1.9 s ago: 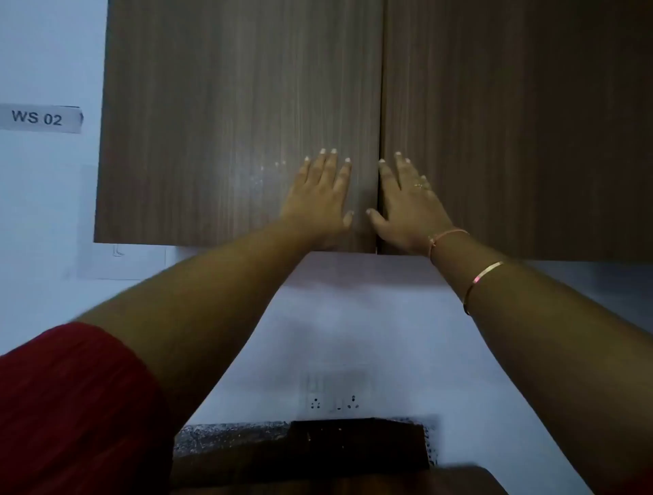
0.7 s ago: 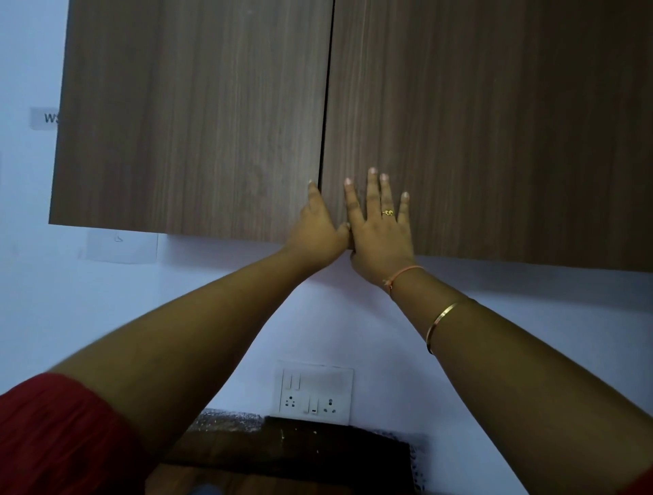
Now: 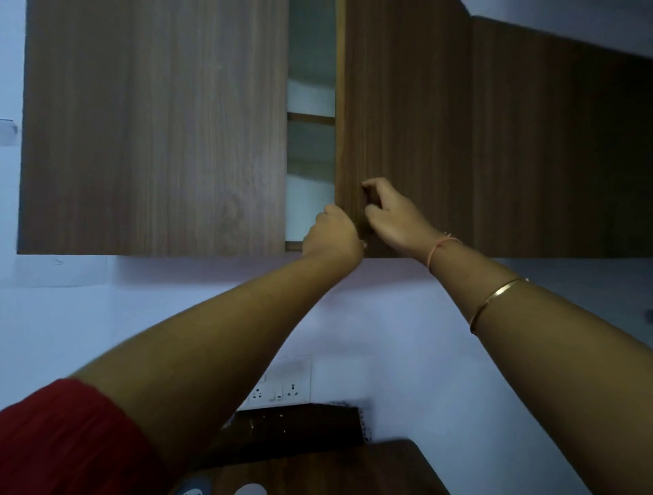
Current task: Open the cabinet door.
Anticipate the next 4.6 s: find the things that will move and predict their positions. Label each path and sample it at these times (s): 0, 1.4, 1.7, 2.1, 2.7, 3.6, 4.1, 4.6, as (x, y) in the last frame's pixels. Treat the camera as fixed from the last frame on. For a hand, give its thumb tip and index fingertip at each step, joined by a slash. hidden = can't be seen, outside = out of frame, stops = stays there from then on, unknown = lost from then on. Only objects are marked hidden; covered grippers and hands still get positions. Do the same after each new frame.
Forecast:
right wooden cabinet door: (405, 128) (635, 93) (634, 88) (620, 76) (422, 177) stops
left wooden cabinet door: (155, 128) (155, 128) (155, 128) (155, 128) (155, 128) (163, 150) (169, 142) (149, 105)
left hand: (360, 239)/(335, 219) outside outside (645, 285)/(639, 225) (368, 257)/(369, 227) (266, 252)/(261, 204) (260, 245)/(254, 202) (235, 242)/(216, 184)
right hand: (363, 204)/(361, 181) outside outside outside (444, 216)/(455, 219) (271, 201)/(283, 196) (263, 192)/(272, 200) (230, 170)/(248, 184)

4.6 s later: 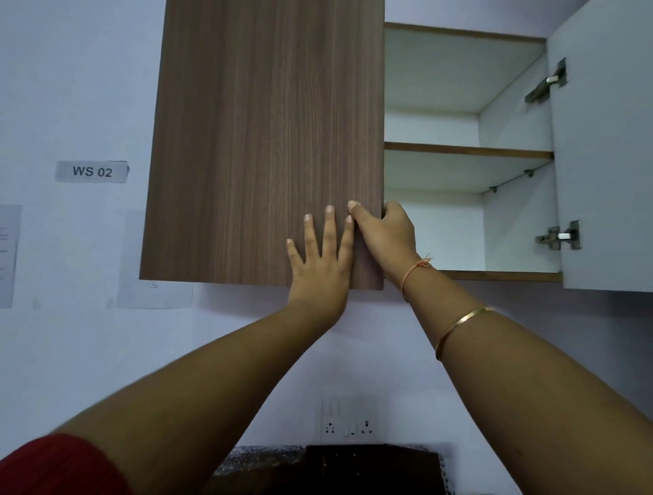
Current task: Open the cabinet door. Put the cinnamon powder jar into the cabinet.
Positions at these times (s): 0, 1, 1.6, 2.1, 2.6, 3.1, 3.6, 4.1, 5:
left wooden cabinet door: (267, 141) (20, 12) outside outside outside (124, 291) stops
steel-lidded cinnamon jar: hidden hidden hidden hidden hidden outside outside outside (234, 455)
left hand: (346, 270)/(341, 213) outside outside outside outside outside outside outside (199, 461)/(238, 474)
right hand: (351, 199)/(363, 212) outside outside outside outside outside outside outside (267, 421)/(257, 410)

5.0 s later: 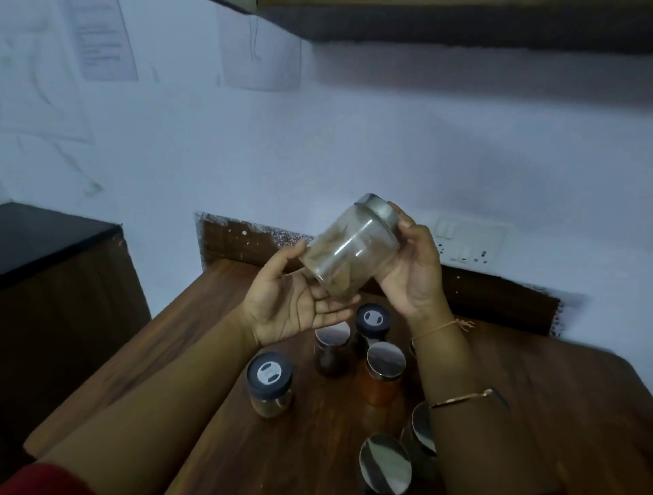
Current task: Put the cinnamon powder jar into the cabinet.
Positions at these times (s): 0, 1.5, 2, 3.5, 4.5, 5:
steel-lidded cinnamon jar: (351, 246) (376, 173) (377, 172) (347, 143) outside outside
left hand: (314, 242)/(352, 264) (367, 208)/(361, 155) (366, 216)/(365, 161) (375, 193)/(347, 132) outside outside
right hand: (392, 220)/(379, 207) (403, 155)/(401, 155) (399, 154)/(413, 144) (386, 123)/(376, 133) outside outside

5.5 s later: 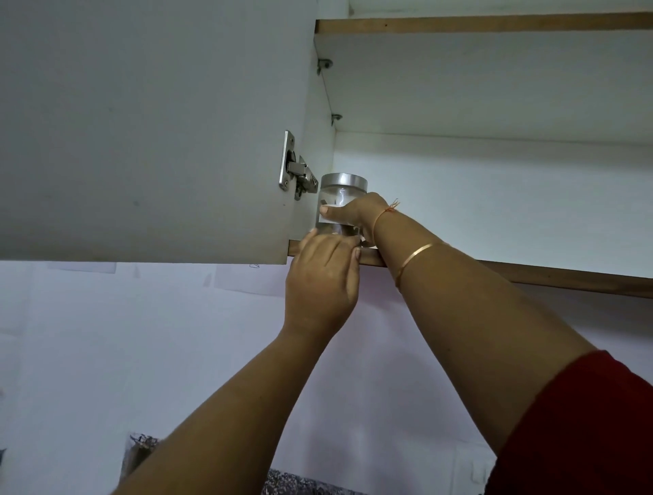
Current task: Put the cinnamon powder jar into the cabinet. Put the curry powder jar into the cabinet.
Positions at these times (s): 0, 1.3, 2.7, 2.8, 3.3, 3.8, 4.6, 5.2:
grey-lidded garam masala jar: outside outside outside outside outside (388, 458) (582, 442) (591, 450)
left hand: (348, 251)/(352, 246) outside outside outside outside outside/(370, 454) outside/(463, 386) outside/(482, 399)
right hand: (318, 209)/(350, 208) outside outside outside outside/(385, 418) (443, 437)/(422, 418) outside/(536, 424) outside/(571, 434)

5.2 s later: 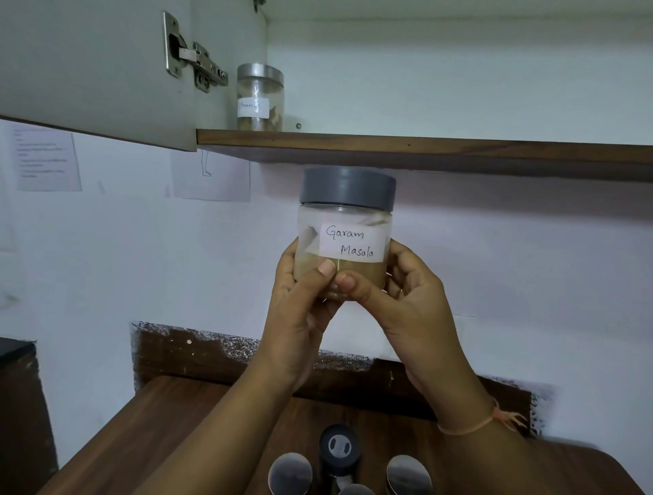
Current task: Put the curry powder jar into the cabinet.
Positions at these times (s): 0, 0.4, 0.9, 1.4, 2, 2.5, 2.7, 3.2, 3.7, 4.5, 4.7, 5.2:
grey-lidded garam masala jar: (345, 233) (342, 236) (344, 228) (337, 229) (340, 226) (333, 205) (347, 171) (356, 56) (333, 98) (316, 105) (314, 104) (314, 110)
left hand: (332, 266)/(327, 233) (324, 266)/(336, 256) (318, 261)/(332, 267) (313, 265)/(332, 267) (322, 258)/(333, 234) (307, 236)/(327, 233) (324, 202)/(328, 187) (304, 132)/(301, 118) (294, 147)/(290, 122) (296, 148)/(292, 131) (306, 159)/(294, 128) (296, 219)/(268, 171)
right hand: (345, 286)/(357, 236) (329, 282)/(350, 231) (327, 283)/(370, 219) (315, 278)/(374, 218) (338, 273)/(359, 224) (315, 238)/(366, 190) (322, 184)/(349, 167) (332, 53)/(367, 56) (301, 107)/(319, 103) (303, 145)/(309, 149) (320, 134)/(320, 133) (316, 198)/(315, 191)

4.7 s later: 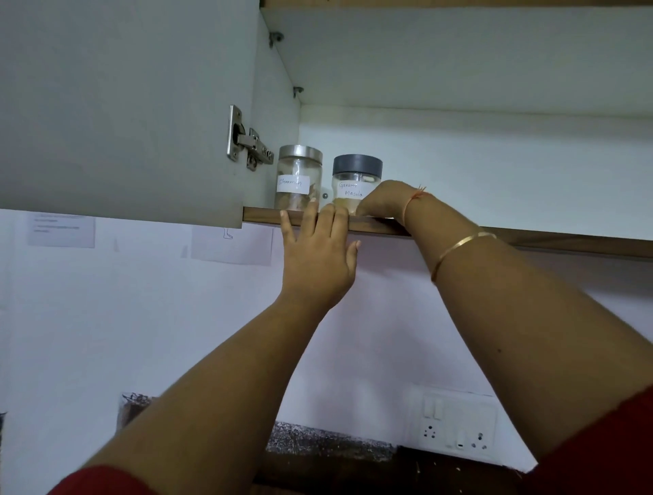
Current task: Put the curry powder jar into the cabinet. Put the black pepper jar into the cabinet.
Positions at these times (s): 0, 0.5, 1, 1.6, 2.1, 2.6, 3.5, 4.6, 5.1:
steel-lidded black pepper jar: outside outside outside outside outside outside (446, 406) (464, 411) (479, 365)
left hand: (353, 240)/(341, 208) (343, 303)/(316, 252) outside outside outside (295, 449)/(328, 467) (447, 418)/(382, 352) (417, 399)/(399, 356) (432, 351)/(391, 301)
right hand: (362, 213)/(364, 213) (371, 285)/(367, 276) outside outside outside (371, 433)/(364, 420) (466, 348)/(401, 334) (479, 335)/(435, 326) (440, 314)/(422, 293)

